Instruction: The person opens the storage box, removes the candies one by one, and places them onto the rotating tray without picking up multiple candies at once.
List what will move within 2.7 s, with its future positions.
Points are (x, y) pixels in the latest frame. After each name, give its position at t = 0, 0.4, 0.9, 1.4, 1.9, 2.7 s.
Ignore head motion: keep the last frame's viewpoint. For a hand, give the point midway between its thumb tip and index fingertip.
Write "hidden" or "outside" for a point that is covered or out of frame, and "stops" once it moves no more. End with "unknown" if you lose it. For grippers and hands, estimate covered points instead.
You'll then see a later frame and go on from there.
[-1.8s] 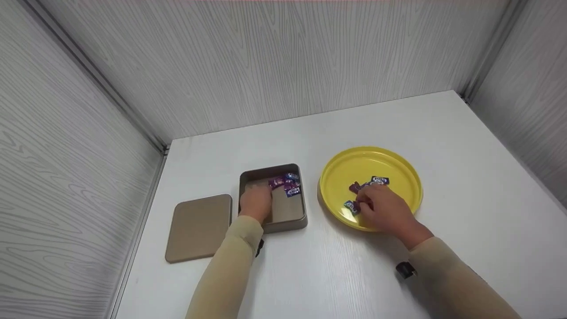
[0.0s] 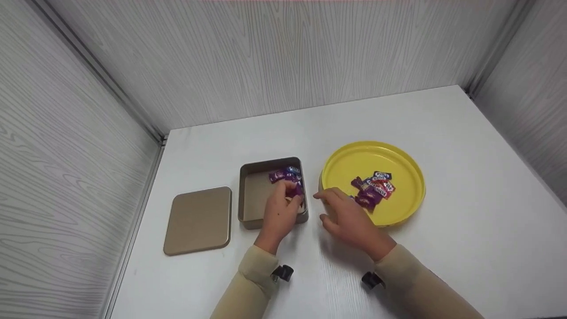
purple wrapped candy: (291, 191) (303, 191) (319, 203) (352, 190) hidden hidden
left hand: (295, 187) (306, 186) (319, 190) (307, 188) (290, 184) (291, 182)
right hand: (313, 202) (309, 196) (315, 200) (347, 188) stops

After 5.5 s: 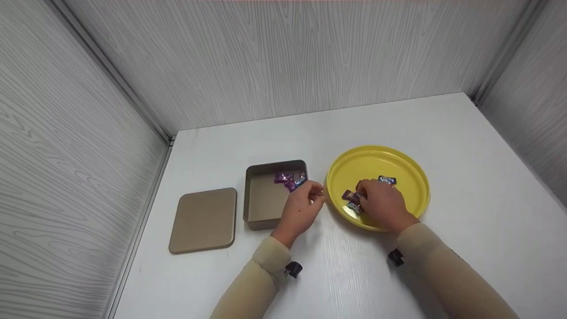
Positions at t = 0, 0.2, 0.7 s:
left hand: (321, 188) (314, 187) (290, 178)

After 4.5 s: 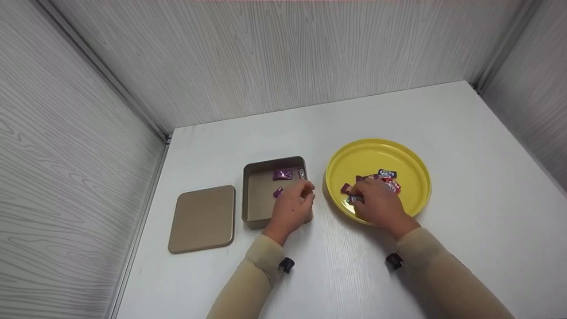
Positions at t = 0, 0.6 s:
left hand: (310, 187) (282, 185)

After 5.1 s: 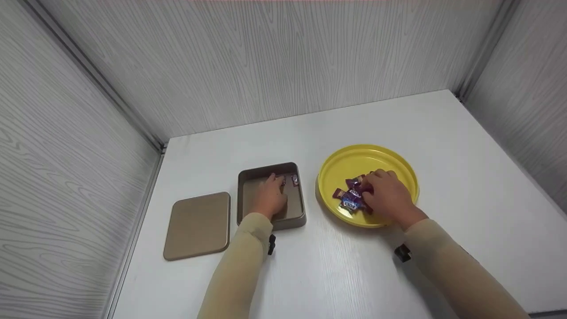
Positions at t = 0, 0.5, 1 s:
right hand: (360, 187) (355, 189) (342, 195)

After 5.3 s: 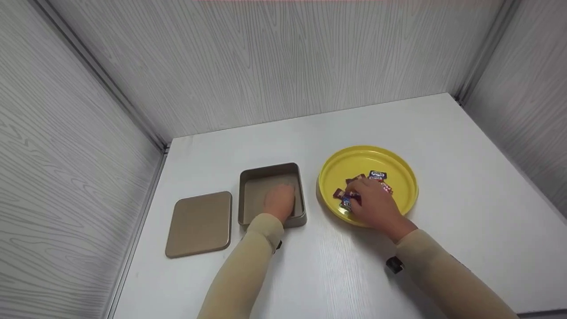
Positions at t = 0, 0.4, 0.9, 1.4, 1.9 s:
purple and white wrapped candy: (295, 191) (294, 192) (293, 192) (306, 199) (324, 204)
left hand: (287, 190) (284, 189) (287, 189) (304, 193) (320, 197)
right hand: (346, 192) (338, 195) (324, 198) (309, 201) (325, 200)

